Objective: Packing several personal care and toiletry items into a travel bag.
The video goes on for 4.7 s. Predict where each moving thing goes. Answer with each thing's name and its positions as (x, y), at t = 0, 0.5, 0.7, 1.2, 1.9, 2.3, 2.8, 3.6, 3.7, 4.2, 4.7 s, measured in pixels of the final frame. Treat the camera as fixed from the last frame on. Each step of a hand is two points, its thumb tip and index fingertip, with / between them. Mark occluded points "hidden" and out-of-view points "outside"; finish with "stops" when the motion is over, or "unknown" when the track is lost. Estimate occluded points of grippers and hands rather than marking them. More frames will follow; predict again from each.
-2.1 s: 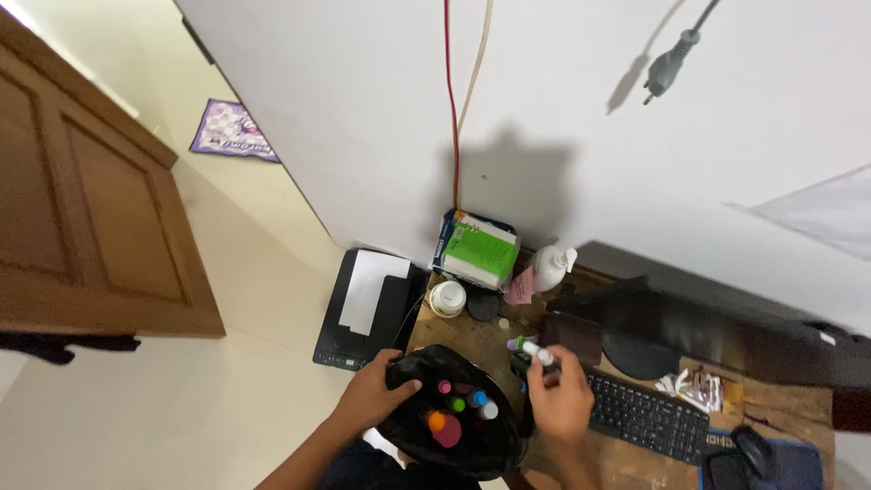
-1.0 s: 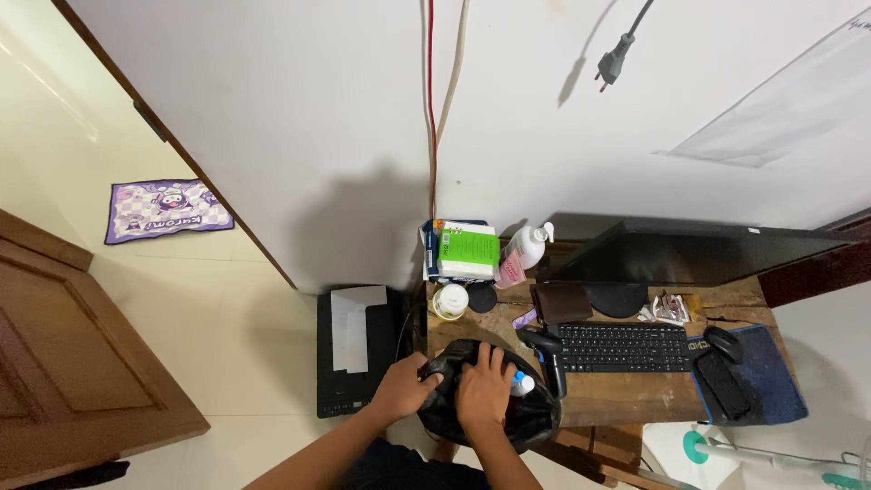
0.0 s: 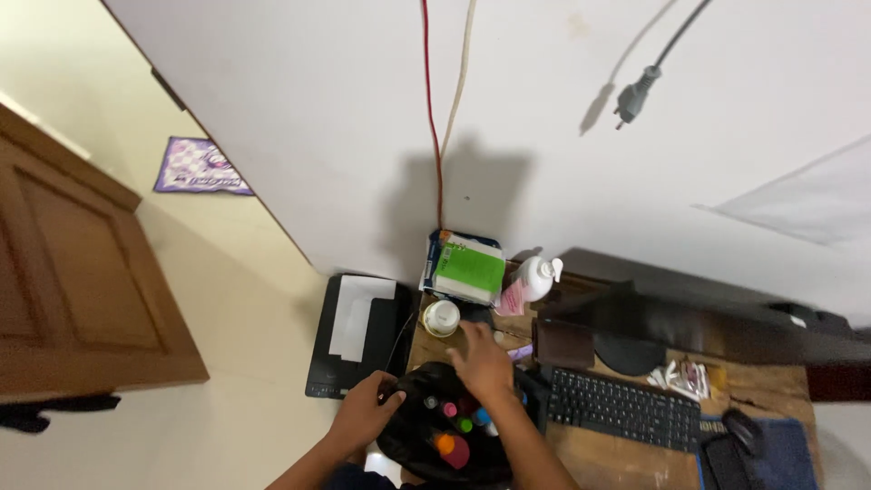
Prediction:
patterned travel bag with black lining: (449, 425) (448, 424) (448, 425) (453, 466) (431, 439) (450, 434) (446, 436) (448, 436) (448, 437) (443, 436) (441, 433)
white jar with yellow lid: (441, 318) (430, 324) (455, 334) (448, 394) (468, 424) (418, 434) (404, 432) hidden hidden hidden hidden
left hand: (401, 394)/(393, 384) (399, 395)/(387, 390) (400, 383)/(393, 382) (451, 439)/(450, 362) (402, 430)/(364, 366) (385, 421)/(381, 396) (383, 435)/(383, 399) (379, 429)/(382, 396) (376, 429)/(381, 395) (376, 426)/(381, 390) (369, 418)/(372, 387)
right hand: (454, 348)/(465, 323) (439, 339)/(438, 302) (455, 350)/(468, 316) (458, 430)/(467, 390) (445, 439)/(484, 430) (394, 462)/(435, 406) (383, 471)/(404, 408) (400, 454)/(399, 433) (399, 445)/(395, 423) (405, 426)/(405, 403) (398, 437)/(396, 411)

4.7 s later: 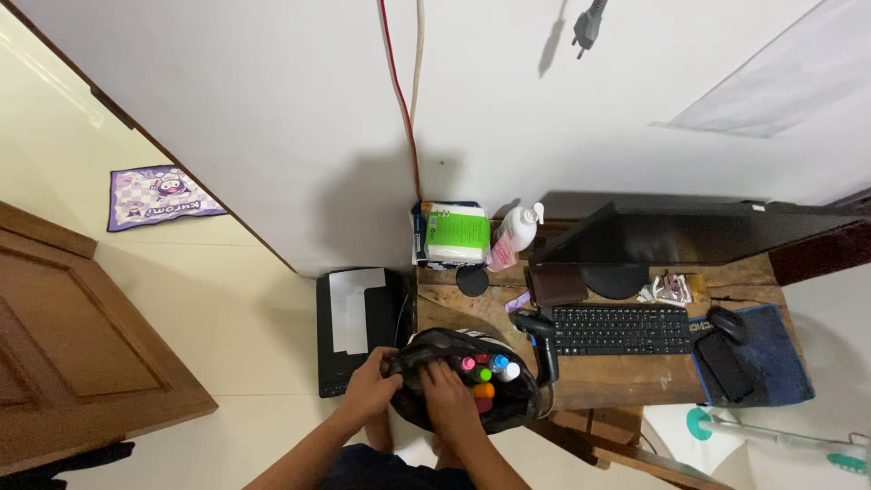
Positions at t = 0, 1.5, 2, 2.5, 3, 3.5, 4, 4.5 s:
round black jar: (471, 280) (478, 274) (481, 346) (438, 366) (439, 369) stops
pink cosmetic tube: (501, 253) (501, 253) (501, 253) (501, 253) (501, 253) (501, 253) (496, 258) (542, 294)
left hand: (399, 379)/(393, 353) (409, 355)/(389, 350) (412, 370)/(400, 363) (405, 368)/(402, 367) (418, 377)/(411, 371) (426, 380)/(405, 391) (363, 380)/(357, 388) (384, 394)/(364, 417)
right hand: (429, 391)/(421, 369) (470, 288)/(494, 270) (468, 369)/(503, 330) (426, 393)/(463, 354) (440, 403)/(456, 377) (527, 343)/(528, 346) (503, 266)/(513, 256) (563, 306)/(565, 295)

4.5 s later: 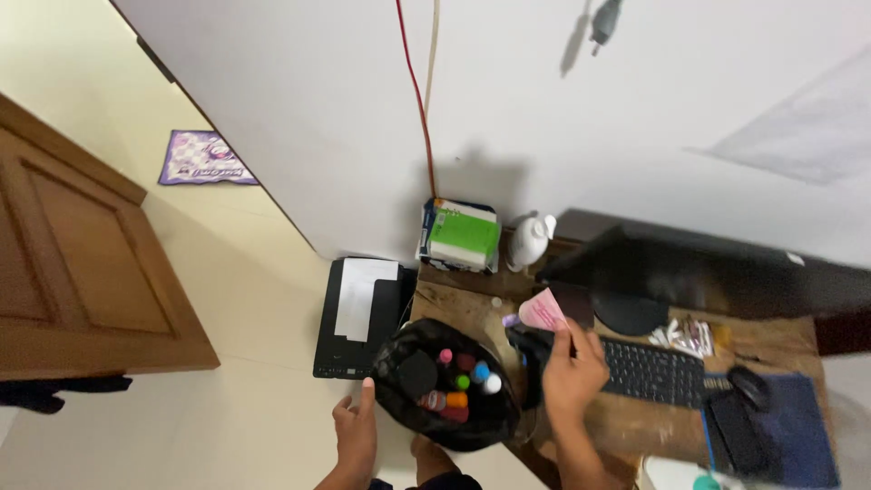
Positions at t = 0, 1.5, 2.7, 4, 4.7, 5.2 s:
patterned travel bag with black lining: (444, 385) (468, 383) (472, 391) (488, 370) (466, 378) (468, 362)
pink cosmetic tube: (544, 313) (520, 401) (470, 423) (470, 381) stops
left hand: (368, 382)/(347, 402) (454, 400)/(457, 418) (457, 435)/(453, 424) (422, 323)/(423, 324) (408, 328)/(400, 321) (406, 314)/(390, 318)
right hand: (563, 329)/(567, 318) (553, 427)/(537, 418) (493, 434)/(486, 414) (565, 380)/(558, 373) (543, 395)/(557, 390) (532, 355)/(536, 359)

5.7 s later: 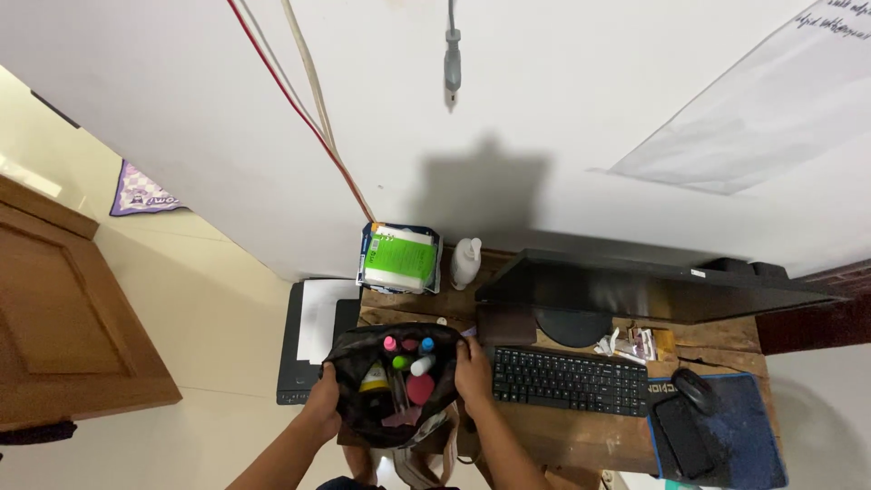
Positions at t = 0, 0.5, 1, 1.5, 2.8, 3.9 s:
patterned travel bag with black lining: (396, 384) (423, 379) (410, 378) (410, 378) (403, 380) (396, 398)
purple comb: (468, 332) (468, 332) hidden hidden (403, 372) (415, 389)
left hand: (329, 362)/(356, 366) (356, 353)/(340, 346) (310, 373)/(293, 365) (332, 418)/(326, 409) (353, 405)/(358, 401) (332, 386)/(335, 393)
right hand: (461, 341)/(463, 334) (501, 343)/(507, 342) (454, 327)/(460, 323) (460, 327)/(453, 316) (433, 388)/(440, 385) (462, 416)/(466, 427)

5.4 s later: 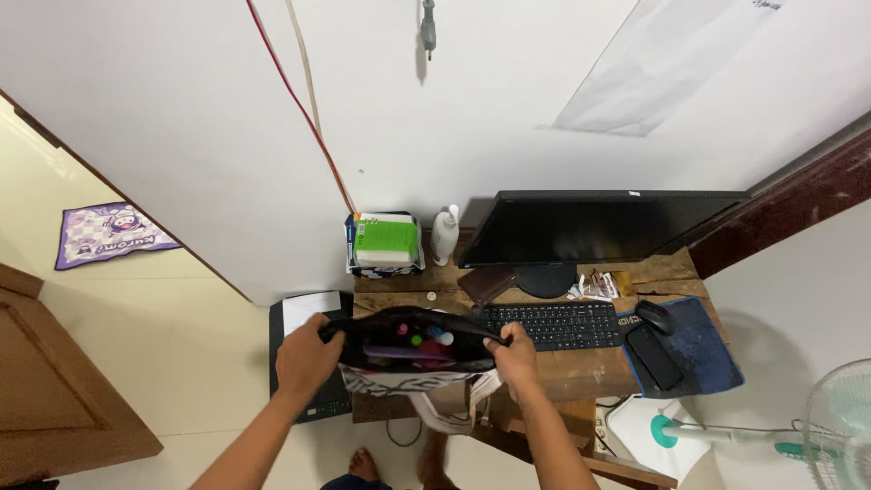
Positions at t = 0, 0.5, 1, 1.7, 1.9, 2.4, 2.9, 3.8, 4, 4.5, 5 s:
patterned travel bag with black lining: (414, 350) (411, 344) (421, 346) (429, 337) (426, 333) (417, 346) (415, 343) (405, 341) (409, 344) (407, 350) (407, 352)
white pump bottle: (445, 234) (445, 234) (445, 234) (445, 234) (445, 234) (445, 234) (438, 219) (469, 320) (444, 341) (409, 358) (406, 353)
left hand: (344, 342)/(334, 333) (324, 314)/(317, 328) (337, 333)/(332, 340) (349, 323)/(351, 329) (346, 315)/(354, 336) (335, 329)/(354, 341) (314, 359)/(334, 362) (397, 358)/(411, 395) (387, 374)/(400, 397) (383, 387)/(396, 406) (370, 380)/(383, 401)
right hand: (487, 342)/(501, 341) (493, 328)/(501, 317) (504, 337)/(509, 331) (508, 321)/(509, 316) (513, 319)/(503, 321) (471, 281)/(476, 271) (415, 226)/(455, 204) (486, 305)/(501, 303) (458, 327)/(471, 332) (422, 344)/(421, 355) (466, 398)/(468, 369)

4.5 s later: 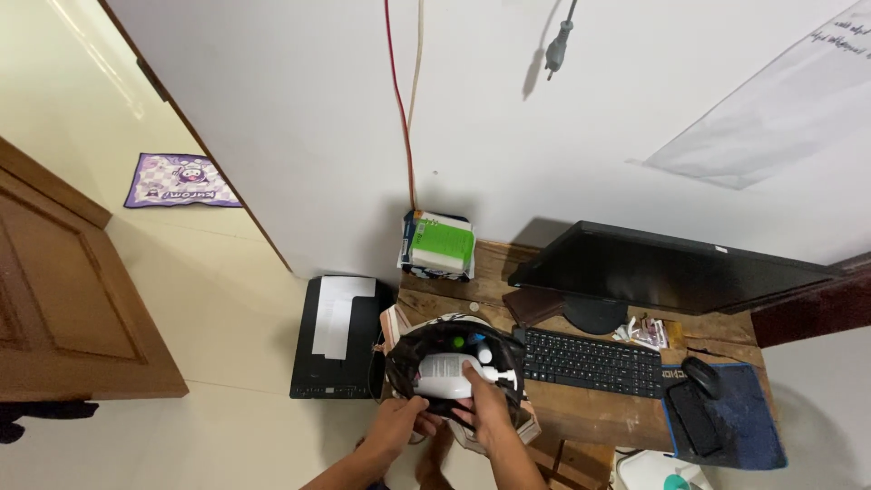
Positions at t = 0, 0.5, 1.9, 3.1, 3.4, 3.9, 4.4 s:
patterned travel bag with black lining: (452, 367) (452, 369) (483, 349) (474, 361) (465, 362) (462, 359) (464, 352)
white pump bottle: (453, 376) (453, 371) (481, 352) (458, 363) stops
left hand: (425, 400)/(435, 422) (414, 391)/(422, 414) (496, 366)/(501, 334) (400, 329)/(389, 339) (389, 336)/(391, 344) (389, 320)/(412, 330) (396, 312)/(415, 326)
right hand: (469, 364)/(464, 374) (507, 431)/(511, 401) (559, 334)/(558, 328) (562, 347)/(565, 341) (566, 361)/(568, 354) (549, 339)/(547, 337) (543, 289)/(539, 297)

